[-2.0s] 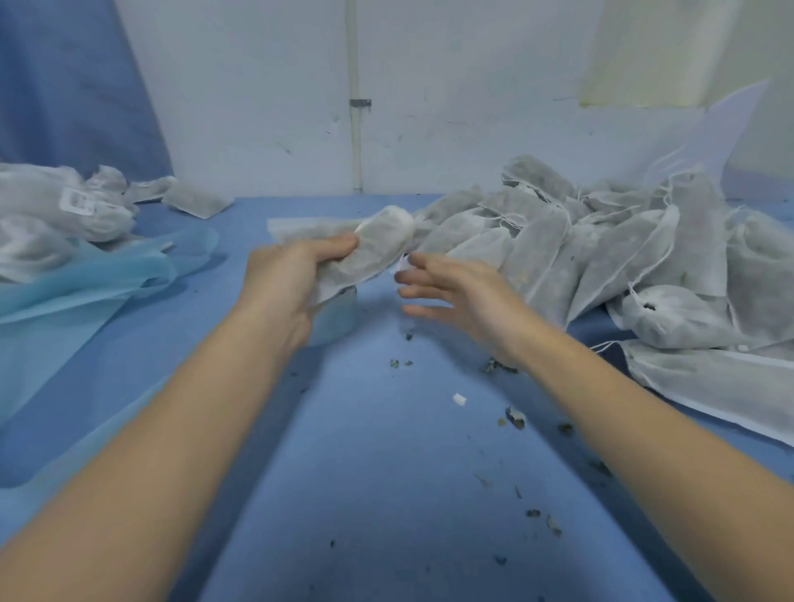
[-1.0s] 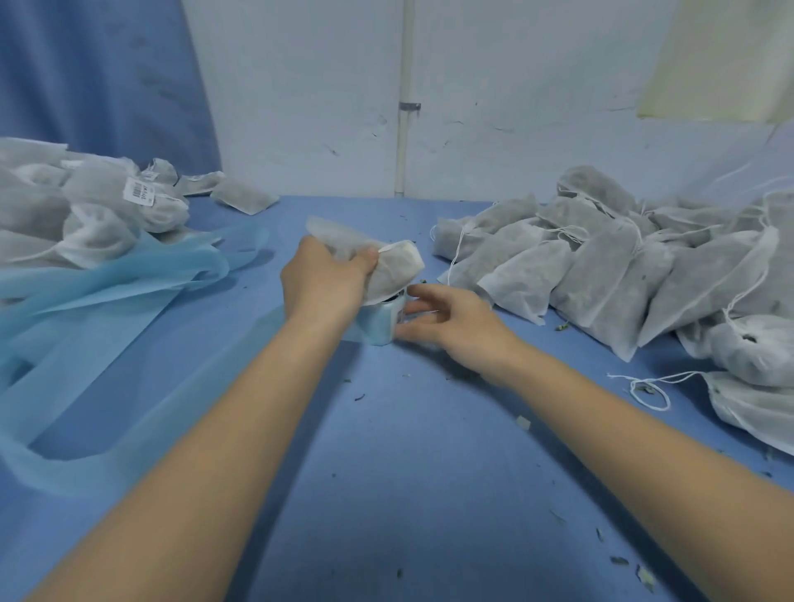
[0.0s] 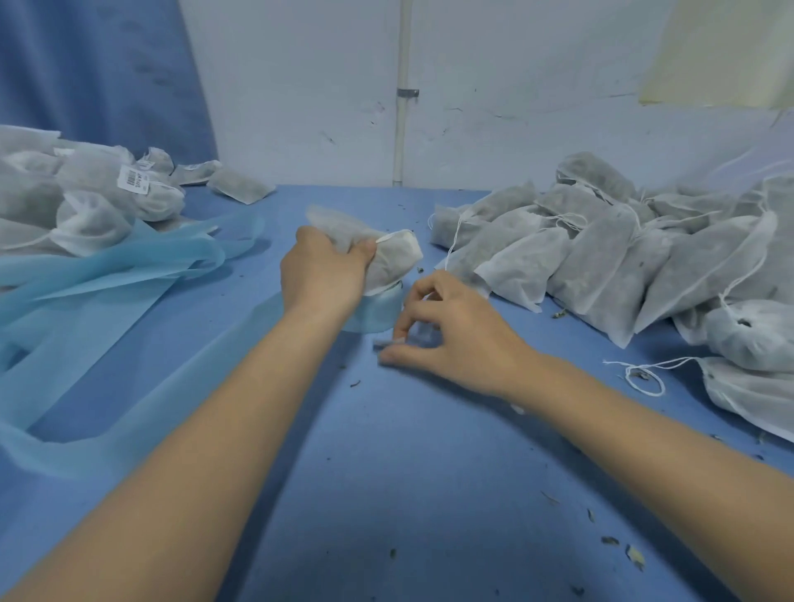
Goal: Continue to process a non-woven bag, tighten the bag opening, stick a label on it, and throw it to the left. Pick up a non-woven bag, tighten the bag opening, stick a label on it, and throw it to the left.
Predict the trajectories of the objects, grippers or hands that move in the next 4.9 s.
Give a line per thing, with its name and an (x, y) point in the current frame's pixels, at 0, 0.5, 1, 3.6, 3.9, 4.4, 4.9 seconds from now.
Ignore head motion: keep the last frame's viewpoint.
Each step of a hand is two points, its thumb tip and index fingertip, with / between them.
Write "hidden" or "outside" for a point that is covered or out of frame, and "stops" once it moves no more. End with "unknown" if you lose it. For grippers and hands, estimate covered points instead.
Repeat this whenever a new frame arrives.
white non-woven drawstring bag: (372, 251) (436, 255) (460, 256) (273, 204) stops
white non-woven drawstring bag: (751, 334) (751, 334) (751, 334) (608, 275) (520, 311) (502, 348) (498, 353)
white barcode label: (388, 343) (455, 258) (485, 261) hidden hidden hidden hidden
left hand: (363, 229)/(328, 236) (457, 259)/(433, 237) (496, 299)/(473, 248) (631, 270)/(663, 224) (573, 249)/(593, 207) (590, 293)/(590, 278) (564, 297)/(584, 270)
right hand: (378, 352)/(395, 344) (445, 264)/(460, 242) (474, 264)/(481, 218) (689, 222)/(670, 202) (604, 242)/(583, 217) (591, 272)/(579, 264) (588, 290)/(573, 288)

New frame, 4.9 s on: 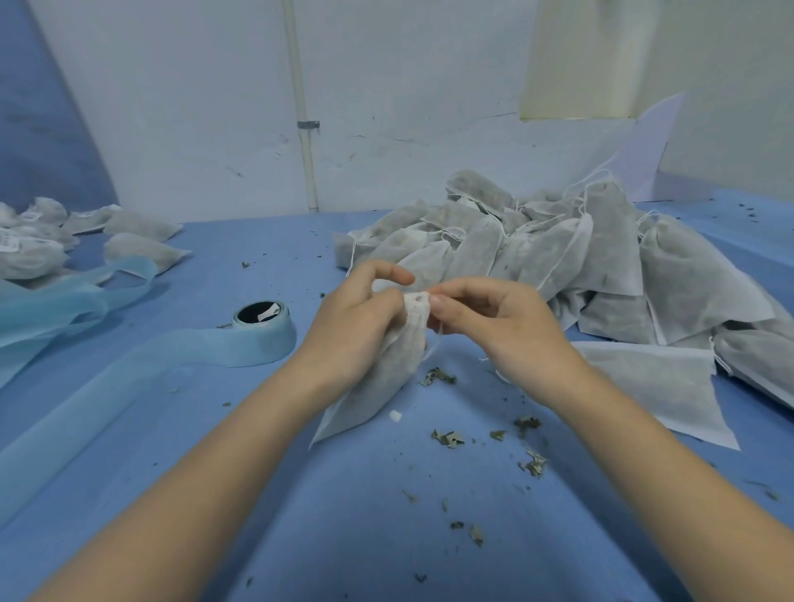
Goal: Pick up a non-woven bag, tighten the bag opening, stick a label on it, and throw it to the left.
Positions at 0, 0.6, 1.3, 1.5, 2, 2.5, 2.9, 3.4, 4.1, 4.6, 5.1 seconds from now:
white non-woven drawstring bag: (385, 366) (390, 338) hidden hidden hidden (326, 392) (323, 388) (309, 386) (310, 392) (353, 379) (347, 382)
left hand: (399, 312)/(423, 284) (429, 317)/(421, 335) (431, 294)/(423, 338) (416, 294)/(430, 312) (412, 301)/(417, 306) (408, 316)/(417, 343) (402, 304)/(412, 321) (415, 320)/(416, 343) (406, 321)/(417, 334) (402, 307)/(398, 318) (408, 295)/(414, 308)
right hand: (429, 301)/(415, 301) (425, 301)/(421, 331) (448, 286)/(470, 317) (466, 304)/(461, 302) (426, 324)/(401, 273) (417, 331)/(392, 303) (422, 329)/(426, 317) (419, 324)/(412, 328) (429, 316)/(424, 320) (420, 313)/(413, 327) (418, 307)/(411, 316)

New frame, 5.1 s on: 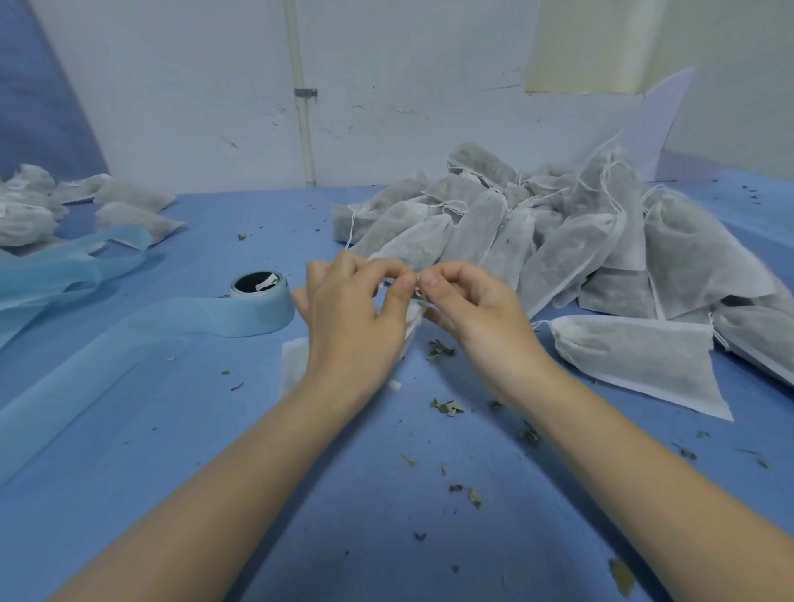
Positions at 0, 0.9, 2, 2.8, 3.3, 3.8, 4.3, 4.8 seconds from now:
white non-woven drawstring bag: (347, 350) (430, 344) (400, 315) (215, 245) (244, 256) (250, 257) (249, 257) (291, 248)
white barcode label: hidden hidden hidden hidden hidden (293, 313) (292, 313) (299, 257)
left hand: (409, 263)/(416, 276) (410, 265)/(387, 276) (405, 295)/(411, 300) (203, 237)/(196, 229) (223, 240)/(217, 241) (223, 242)/(218, 247) (223, 242)/(221, 247) (298, 242)/(290, 240)
right hand: (420, 276)/(412, 285) (441, 249)/(443, 252) (411, 288)/(407, 290) (250, 320)/(254, 267) (255, 318)/(298, 267) (292, 312)/(292, 289) (284, 318)/(302, 319) (293, 269)/(303, 258)

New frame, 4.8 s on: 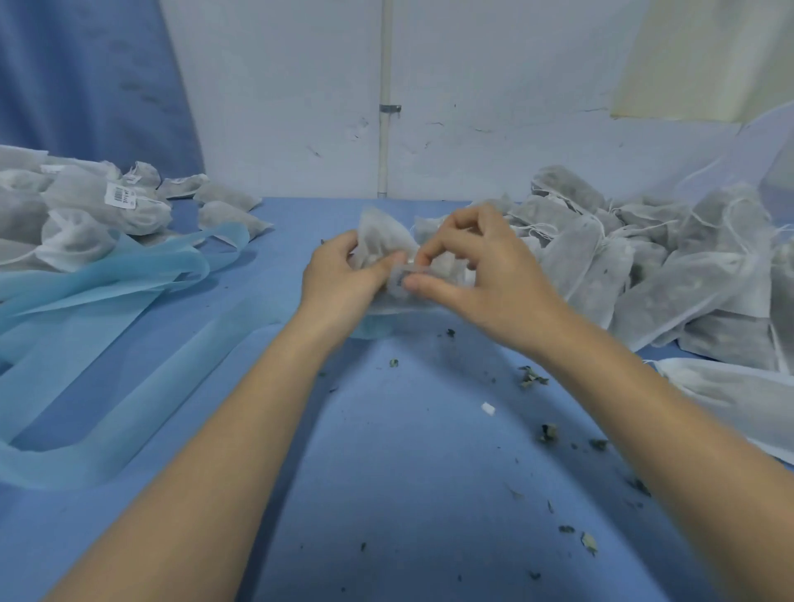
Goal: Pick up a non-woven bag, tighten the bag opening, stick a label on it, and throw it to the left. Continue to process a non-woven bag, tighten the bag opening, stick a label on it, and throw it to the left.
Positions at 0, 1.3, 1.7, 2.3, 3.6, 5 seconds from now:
white non-woven drawstring bag: (399, 261) (415, 256) hidden hidden hidden hidden
white non-woven drawstring bag: (734, 397) (734, 397) (734, 397) (734, 397) (487, 287) (434, 385)
white barcode label: (411, 271) (414, 246) hidden hidden hidden hidden
left hand: (403, 255)/(394, 252) (406, 238)/(409, 241) unknown
right hand: (404, 282)/(413, 272) (423, 255)/(471, 231) (273, 152)/(285, 156) (436, 205)/(410, 222) (574, 245)/(555, 274) (537, 299)/(535, 281)

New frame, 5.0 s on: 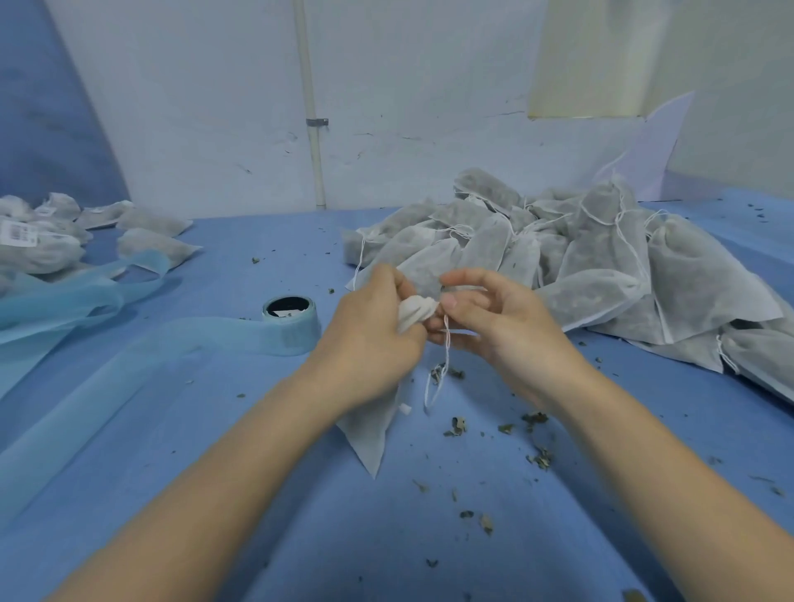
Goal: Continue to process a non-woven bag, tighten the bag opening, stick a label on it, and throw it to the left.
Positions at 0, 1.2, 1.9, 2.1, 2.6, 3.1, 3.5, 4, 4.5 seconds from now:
white non-woven drawstring bag: (378, 391) (318, 389) (314, 393) (312, 394) (335, 390) (306, 385) (309, 385) stops
left hand: (413, 316)/(415, 299) (424, 305)/(419, 318) (411, 307)/(418, 321) (402, 304)/(413, 320) (401, 307)/(420, 319) (406, 315)/(412, 330) (408, 313)/(403, 333) (408, 317)/(414, 313) (403, 310)/(401, 317)
right hand: (436, 300)/(432, 283) (444, 325)/(408, 288) (411, 338)/(407, 322) (407, 325)/(429, 316) (412, 326)/(404, 340) (417, 330)/(407, 339) (419, 331)/(414, 338) (422, 328)/(417, 329) (423, 312)/(414, 318)

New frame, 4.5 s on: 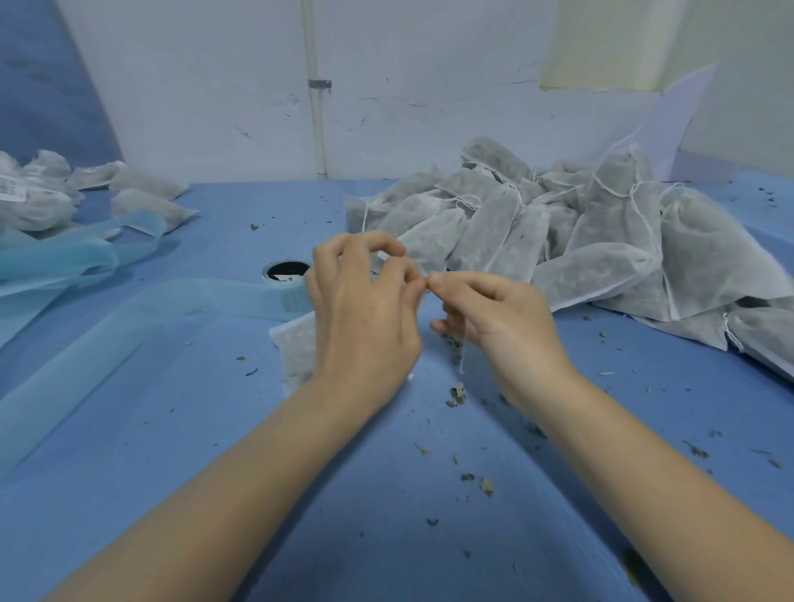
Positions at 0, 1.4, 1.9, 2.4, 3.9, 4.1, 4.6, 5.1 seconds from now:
white non-woven drawstring bag: (316, 348) (439, 332) (433, 305) (419, 292) (283, 247) stops
label roll with blue backing strip: (288, 288) (288, 288) (288, 288) (288, 288) (303, 291) (303, 298) stops
white barcode label: hidden hidden hidden hidden (318, 296) (319, 303) (324, 298) (289, 327)
left hand: (409, 274)/(407, 282) (438, 278)/(434, 281) (420, 277)/(426, 288) (437, 273)/(424, 281) (263, 228)/(253, 236) (261, 228)/(249, 239) stops
right hand: (430, 277)/(420, 283) (490, 252)/(498, 279) (473, 245)/(475, 253) (435, 271)/(437, 268) (265, 314)/(296, 274) (316, 318)/(324, 282) (315, 301)/(327, 295) (272, 340)/(291, 332)

